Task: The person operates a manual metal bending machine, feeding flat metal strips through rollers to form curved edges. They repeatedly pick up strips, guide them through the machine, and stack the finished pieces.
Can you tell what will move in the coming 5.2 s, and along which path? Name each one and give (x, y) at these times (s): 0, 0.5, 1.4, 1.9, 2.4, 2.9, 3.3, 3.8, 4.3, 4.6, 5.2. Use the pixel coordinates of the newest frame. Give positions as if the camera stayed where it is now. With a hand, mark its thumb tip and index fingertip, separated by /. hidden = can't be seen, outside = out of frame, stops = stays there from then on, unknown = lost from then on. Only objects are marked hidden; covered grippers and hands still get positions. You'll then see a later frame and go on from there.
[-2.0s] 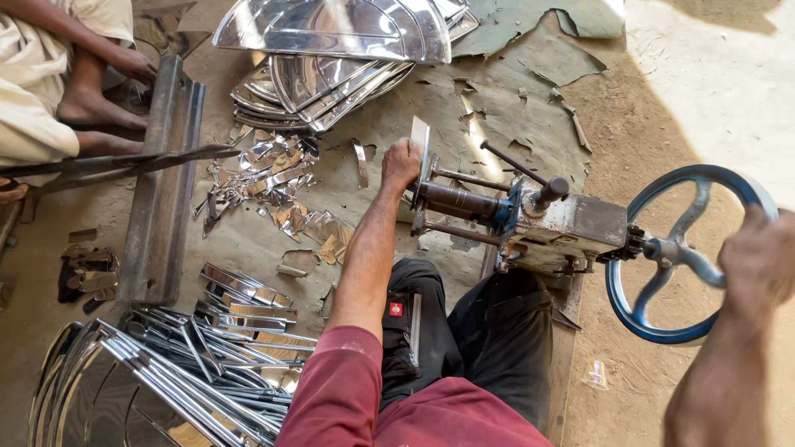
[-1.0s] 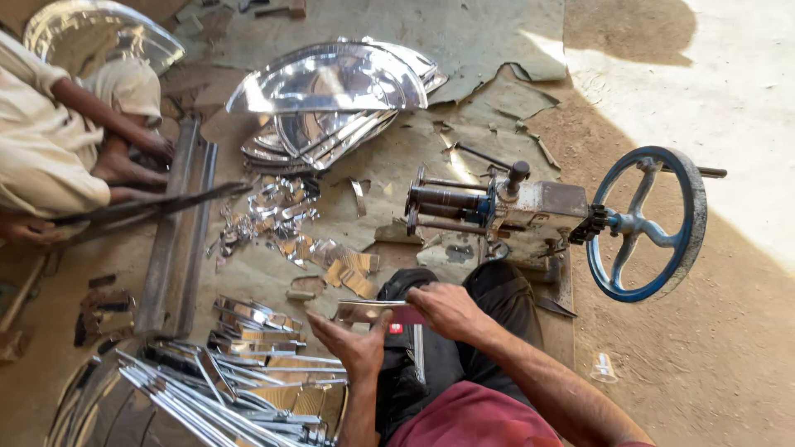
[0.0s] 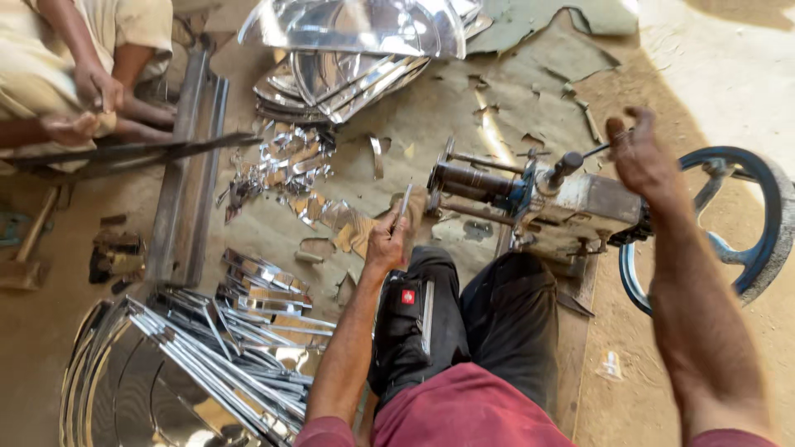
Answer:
adjusting screw lever: (599, 149) (607, 154) (607, 154) (607, 154) (607, 154) (607, 154) (607, 154) (607, 154) (610, 161) (601, 198) (601, 198)
shiny metal strip: (405, 217) (414, 215) (420, 198) (426, 182) (431, 176) (435, 163) (435, 161) (406, 141) (399, 193) (415, 218) (420, 198)
left hand: (405, 217)/(401, 197) (412, 212)/(410, 192) (416, 193)/(415, 178) (428, 174)/(425, 175) (429, 157)/(429, 164) (434, 145)/(429, 155) (437, 139)/(431, 151) (404, 117)/(404, 128) (397, 184)/(401, 182) (413, 204)/(411, 185) (419, 186)/(418, 169)
right hand: (629, 119)/(645, 111) (752, 200)/(759, 206) (763, 222)/(763, 226) unknown

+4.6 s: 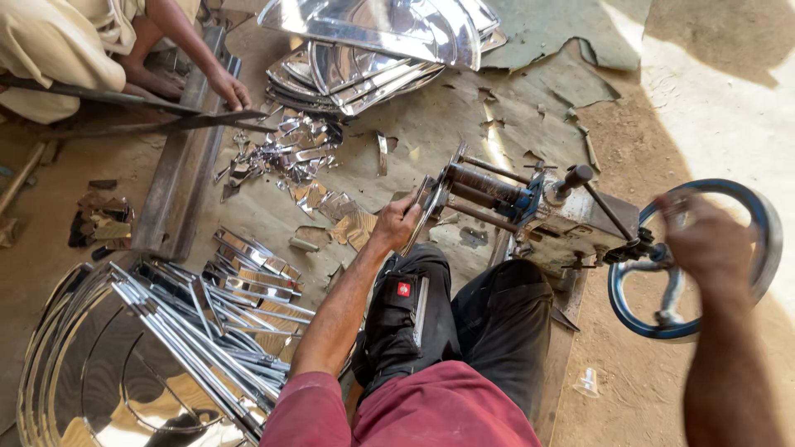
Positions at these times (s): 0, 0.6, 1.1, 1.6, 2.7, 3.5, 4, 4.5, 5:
shiny metal strip: (420, 215) (425, 197) (435, 183) (443, 166) (406, 138) (418, 219) (422, 209) (434, 186) (434, 182)
left hand: (420, 201)/(419, 182) (426, 185)/(427, 169) (435, 171)/(429, 176) (444, 150)/(437, 156) (405, 120)/(401, 127) (418, 209)/(417, 192) (425, 196)/(427, 182) (433, 176)/(430, 172) (436, 169)/(432, 171)
right hand: (658, 208)/(667, 210) (728, 291)/(727, 300) (757, 197)/(768, 216) (697, 324)/(706, 328) (651, 303)/(677, 305) (582, 91)/(599, 87) (749, 208)/(764, 233) (727, 295)/(739, 302) (738, 226)/(741, 241)

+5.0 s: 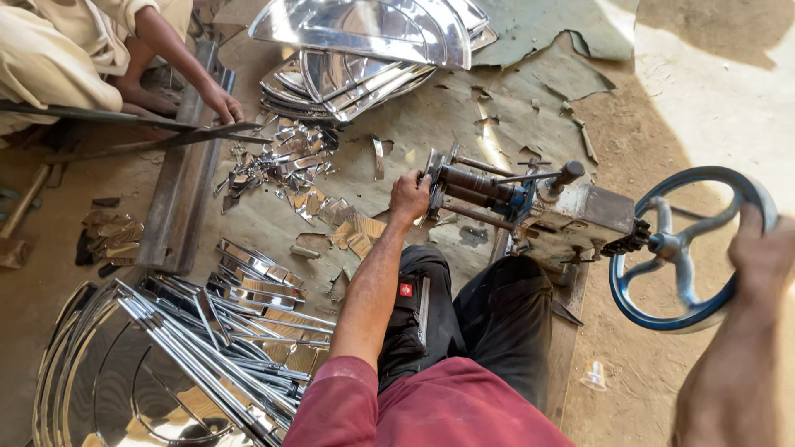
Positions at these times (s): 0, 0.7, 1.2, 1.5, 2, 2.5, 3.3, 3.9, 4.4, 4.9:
shiny metal strip: (430, 184) (438, 163) (416, 132) (400, 170) (418, 212) (420, 196) (425, 182) (435, 156) (435, 148) (296, 209)
left hand: (431, 171)/(428, 173) (440, 146)/(433, 150) (415, 120)/(412, 123) (400, 160)/(402, 152) (418, 203)/(419, 181) (421, 192)/(419, 170) (431, 168)/(427, 169) (440, 142)/(437, 147) (437, 131)/(433, 134) (295, 199)/(292, 202)
right hand: (737, 212)/(742, 227) (718, 176)/(723, 197) (626, 324)/(653, 328) (518, 230)/(548, 207) (638, 118)/(679, 121) (739, 206)/(753, 215) (736, 172)/(739, 198) (736, 224)/(772, 228) (722, 277)/(731, 280) (688, 270)/(731, 270)

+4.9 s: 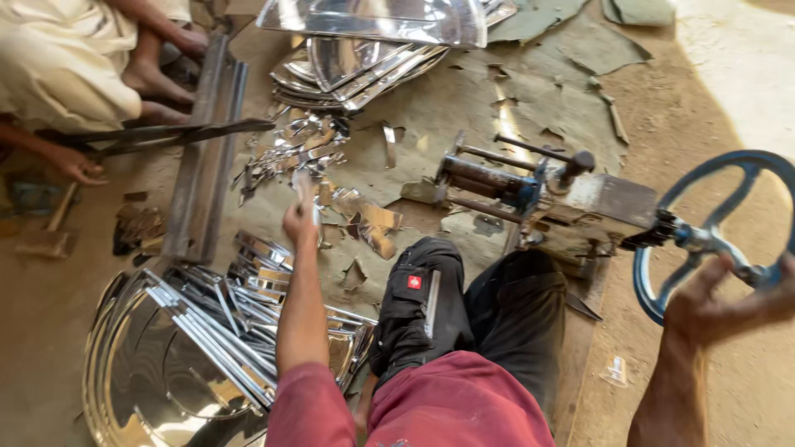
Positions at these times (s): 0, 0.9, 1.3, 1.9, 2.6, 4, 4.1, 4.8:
adjusting screw lever: (537, 149) (586, 115) (584, 119) stops
shiny metal strip: (307, 201) (246, 314) stops
shiny metal strip: hidden hidden (368, 220) (416, 207) (432, 183) (440, 163) (439, 162) (401, 149)
left hand: (304, 192)/(302, 195) (401, 235)/(376, 245) (395, 237)/(375, 243) (409, 214)/(408, 197) (429, 186)/(424, 158) (438, 143)/(437, 144) (440, 144)/(438, 146) (395, 132)/(394, 133)
right hand: (718, 265)/(770, 265) (535, 142)/(611, 93) (536, 150)/(605, 103) (721, 129)/(777, 156) (723, 298)/(755, 309) (760, 131)/outside (767, 168)/outside (719, 268)/(730, 253)

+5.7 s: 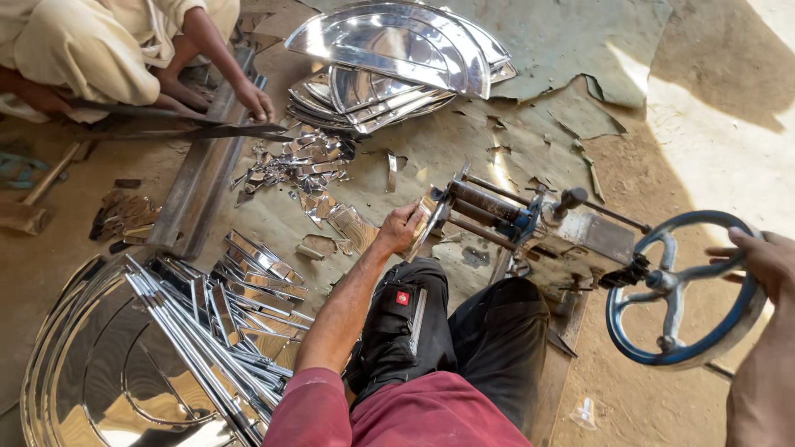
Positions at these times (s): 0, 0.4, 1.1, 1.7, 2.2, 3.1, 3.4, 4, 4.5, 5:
shiny metal strip: (421, 226) (433, 205) (443, 192) (450, 174) (412, 158) (435, 213) (434, 210) (440, 194) (455, 170) (455, 167)
left hand: (426, 206)/(427, 194) (435, 190)/(433, 183) (446, 171)/(444, 175) (458, 155)/(452, 158) (414, 145)/(414, 149) (432, 206)/(429, 191) (436, 195)/(431, 191) (442, 179)/(438, 179) (458, 153)/(454, 156) (460, 146)/(456, 150)
right hand: (745, 234)/(738, 247) (693, 351)/(684, 351) (724, 317)/(728, 327) (766, 233)/(747, 250) (659, 349)/(681, 363) (734, 221)/(744, 229) (720, 301)/(723, 308) (740, 234)/(753, 251) (700, 355)/(727, 368) (732, 297)/(740, 305)

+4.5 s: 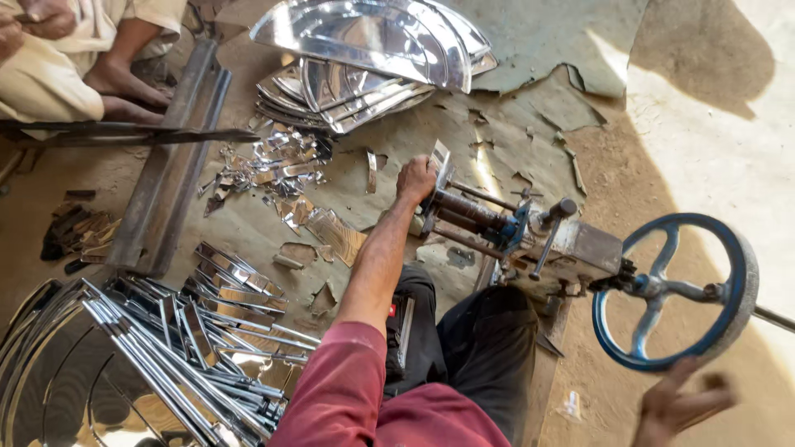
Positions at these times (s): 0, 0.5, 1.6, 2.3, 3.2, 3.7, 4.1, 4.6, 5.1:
adjusting screw lever: (549, 243) (549, 243) (549, 243) (549, 243) (549, 243) (549, 243) (549, 243) (580, 241) (539, 170)
shiny metal strip: (436, 173) (436, 169) (411, 227) (417, 210) (430, 183) (433, 176) (392, 147) (318, 251) (377, 281)
left hand: (439, 155)/(434, 157) (440, 148)/(436, 152) (412, 223)/(412, 219) (418, 199)/(415, 193) (433, 169)/(427, 158) (437, 161)/(432, 155) (385, 136)/(387, 139) (323, 271)/(316, 264) (373, 288)/(370, 282)
right hand: (683, 355)/(708, 366) (714, 297)/(720, 304) (683, 202)/(716, 214) (719, 313)/(734, 323) (698, 316)/(739, 327) (699, 281)/(709, 291) (555, 297)/(582, 290) (549, 245)/(544, 261) (602, 177)/(619, 189)

